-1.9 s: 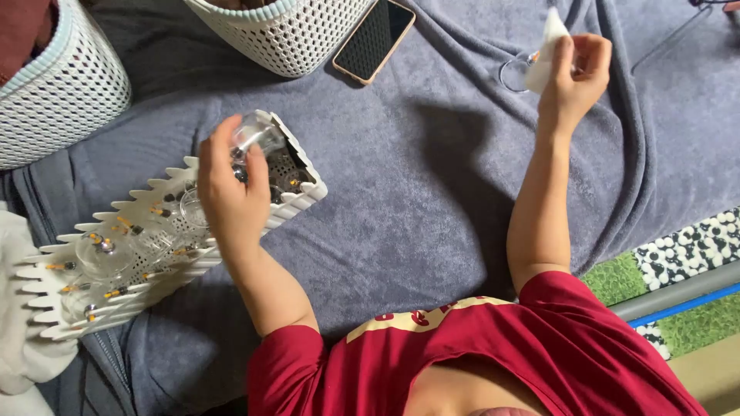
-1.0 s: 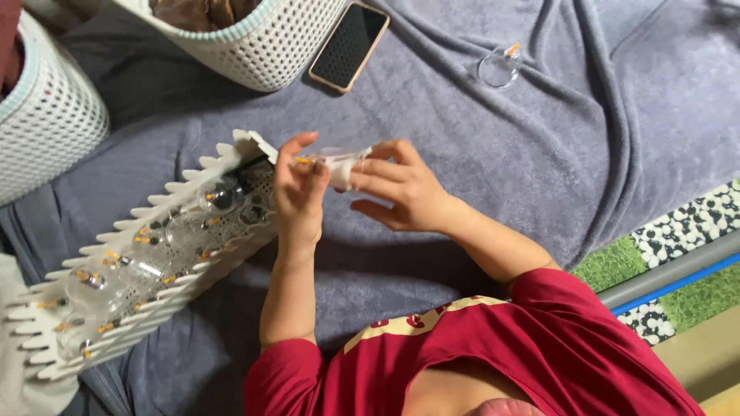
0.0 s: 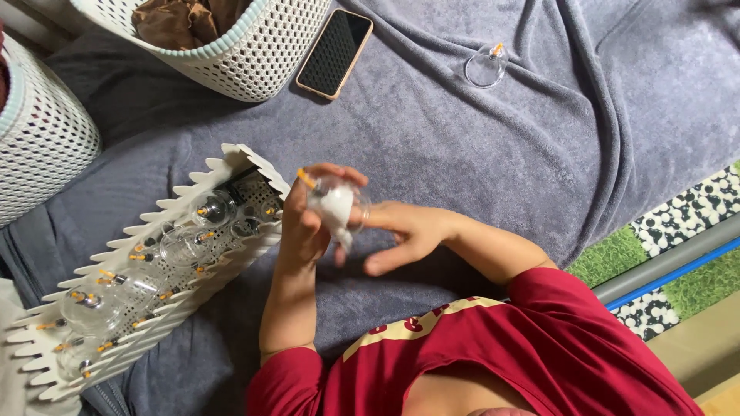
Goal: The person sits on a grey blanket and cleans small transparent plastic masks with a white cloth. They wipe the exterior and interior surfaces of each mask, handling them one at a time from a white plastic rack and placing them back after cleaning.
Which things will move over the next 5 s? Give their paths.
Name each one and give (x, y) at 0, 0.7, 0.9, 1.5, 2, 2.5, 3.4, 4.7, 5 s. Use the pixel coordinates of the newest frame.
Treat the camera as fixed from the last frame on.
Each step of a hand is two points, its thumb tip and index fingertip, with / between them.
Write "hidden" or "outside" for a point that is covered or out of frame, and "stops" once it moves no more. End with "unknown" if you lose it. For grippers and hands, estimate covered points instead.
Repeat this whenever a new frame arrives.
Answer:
clear plastic cup with orange tip: (335, 201) (331, 194) (333, 170) (336, 199) (371, 250) (400, 186) (363, 164) (368, 195) (368, 183)
white cloth: (335, 208) (331, 196) (330, 168) (334, 201) (371, 249) (401, 184) (362, 166) (368, 199) (368, 187)
left hand: (309, 219)/(339, 168) (328, 218)/(353, 175) (327, 175)/(330, 154) (350, 215)/(345, 183) (389, 261)/(377, 211) (426, 193)/(412, 175) (372, 174)/(362, 147) (384, 222)/(377, 173) (380, 207)/(371, 159)
right hand: (367, 275)/(325, 219) (378, 262)/(320, 199) (344, 229)/(321, 183) (373, 277)/(330, 207) (449, 306)/(384, 292) (395, 226)/(397, 207) (369, 221)/(353, 167) (375, 243)/(365, 228) (405, 214)/(364, 181)

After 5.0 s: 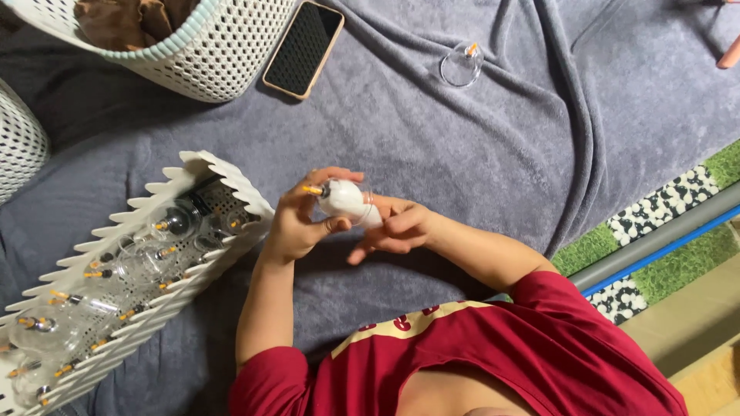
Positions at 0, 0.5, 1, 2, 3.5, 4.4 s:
clear plastic cup with orange tip: (345, 199) (342, 182) (343, 191) (338, 181) (322, 170) (362, 190)
white cloth: (346, 201) (345, 183) (348, 194) (338, 182) (368, 175) (350, 189)
left hand: (357, 225)/(348, 174) (361, 205)/(338, 166) (351, 208)/(354, 165) (350, 199)/(343, 162) (337, 182)/(331, 150) (349, 191)/(363, 174)
right hand: (384, 228)/(341, 195) (362, 229)/(341, 188) (395, 236)/(345, 188) (350, 242)/(337, 212) (382, 165)/(361, 162) (356, 210)/(357, 195)

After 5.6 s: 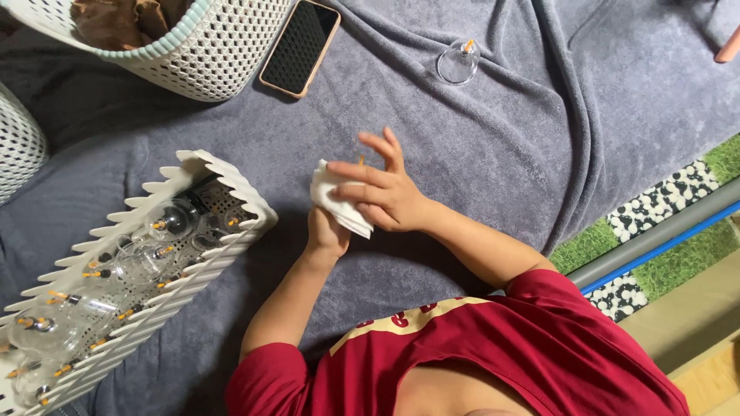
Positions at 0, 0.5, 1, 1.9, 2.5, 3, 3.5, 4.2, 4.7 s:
clear plastic cup with orange tip: (350, 188) (348, 190) (349, 191) (347, 196) (325, 187) (314, 175) (301, 184) (330, 209) (317, 207)
white cloth: (336, 200) (329, 206) (327, 209) (354, 202) (323, 185) (317, 158) (304, 178) (336, 187) (314, 199)
left hand: (336, 188)/(351, 179) (334, 187)/(349, 184) (317, 177)/(347, 182) (318, 175)/(361, 168) (294, 172)/(328, 146) (311, 170)/(308, 169) (256, 173)/(300, 154) (346, 221)/(326, 187) (331, 206)/(296, 173)
right hand: (359, 205)/(329, 193) (355, 216)/(328, 203) (354, 236)/(325, 209) (360, 233)/(343, 181) (333, 207)/(342, 179) (334, 162)/(342, 173) (322, 218)/(305, 157) (345, 178)/(353, 207) (343, 203)/(310, 185)

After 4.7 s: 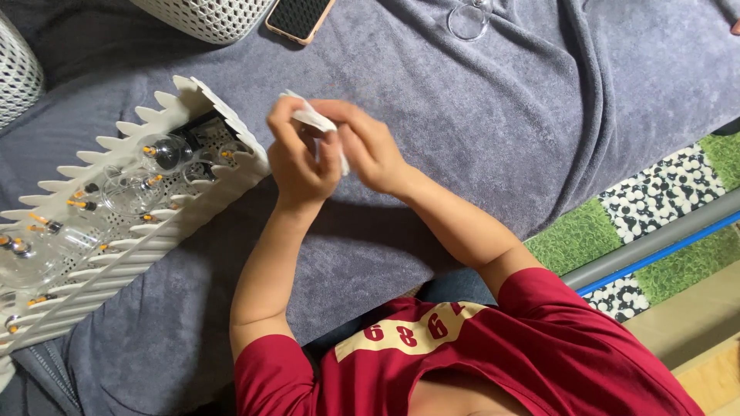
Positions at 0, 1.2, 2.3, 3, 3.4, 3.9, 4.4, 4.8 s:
clear plastic cup with orange tip: (317, 135) (343, 125) (354, 151) (344, 133) (346, 109) (346, 155) (323, 117) (304, 132)
white cloth: (314, 120) (330, 99) (326, 118) (347, 130) (347, 87) (342, 158) (339, 112) (300, 106)
left hand: (332, 133)/(297, 97) (365, 140)/(328, 110) (388, 177)/(337, 129) (362, 145)/(337, 108) (338, 125)/(338, 87) (362, 159)/(353, 125) (294, 90)/(289, 91) (261, 107)/(285, 92)
right hand: (345, 126)/(312, 106) (378, 113)/(361, 119) (370, 123)/(343, 121) (355, 115)/(336, 140) (366, 99)/(352, 113) (342, 131)/(346, 158) (357, 105)/(341, 125) (311, 166)/(296, 148)

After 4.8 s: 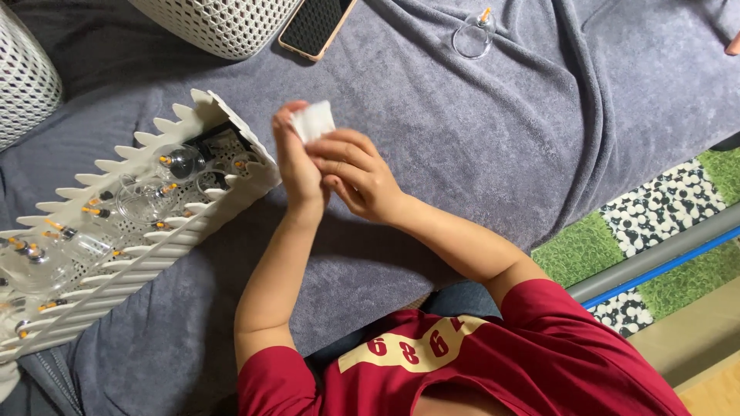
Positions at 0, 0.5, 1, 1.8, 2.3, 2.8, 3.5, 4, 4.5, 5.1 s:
clear plastic cup with orange tip: (314, 146) (344, 151) (327, 140) (334, 145) (323, 129) (330, 127) (337, 135) (316, 166) (335, 148) (337, 140)
white cloth: (313, 121) (353, 148) (332, 124) (321, 125) (338, 111) (347, 97) (343, 99) (330, 173) (347, 154) (347, 140)
left hand: (275, 122)/(298, 108) (323, 143)/(338, 130) (321, 145)/(322, 126) (321, 147)/(303, 108) (335, 136)/(309, 103) (333, 137)/(310, 107) (368, 146)/(346, 111) (309, 130)/(317, 126) (329, 139)/(326, 106) (353, 149)/(343, 113)
right hand: (323, 179)/(308, 162) (360, 131)/(355, 136) (351, 163)/(343, 116) (344, 172)/(342, 126) (341, 163)/(351, 122) (360, 174)/(364, 112) (370, 161)/(359, 98) (327, 196)/(314, 169) (345, 160)/(341, 158) (363, 129)/(356, 156)

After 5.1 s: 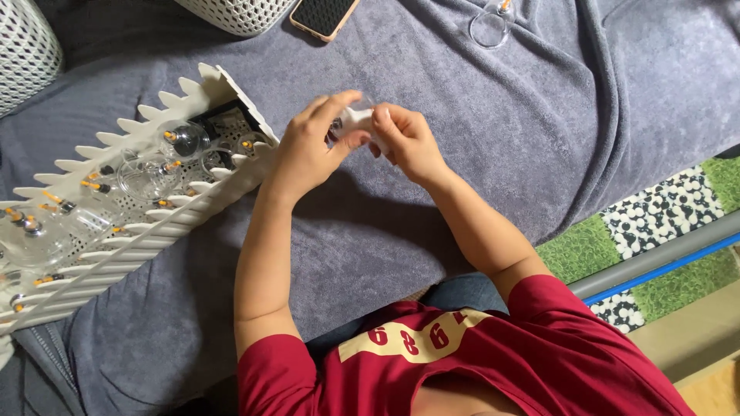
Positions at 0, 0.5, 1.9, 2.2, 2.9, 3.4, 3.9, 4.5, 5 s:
clear plastic cup with orange tip: (353, 120) (349, 113) (341, 111) (346, 111) (346, 107) (349, 109) (345, 96) (330, 117) (337, 113)
white cloth: (361, 121) (353, 118) (338, 106) (343, 107) (351, 127) (347, 108) (359, 113) (332, 90) (342, 91)
left hand: (368, 130)/(360, 92) (331, 101)/(348, 119) (366, 105)/(339, 99) (369, 107)/(345, 97) (355, 115)/(355, 90) (367, 109)/(349, 102) (352, 99)/(351, 76) (337, 106)/(331, 84) (322, 113)/(341, 96)
right hand: (378, 111)/(369, 139) (358, 132)/(351, 120) (346, 159)/(336, 137) (341, 169)/(348, 164) (345, 176)/(338, 158) (341, 152)/(354, 165) (383, 103)/(354, 117) (352, 151)/(331, 106) (356, 134)/(351, 91)

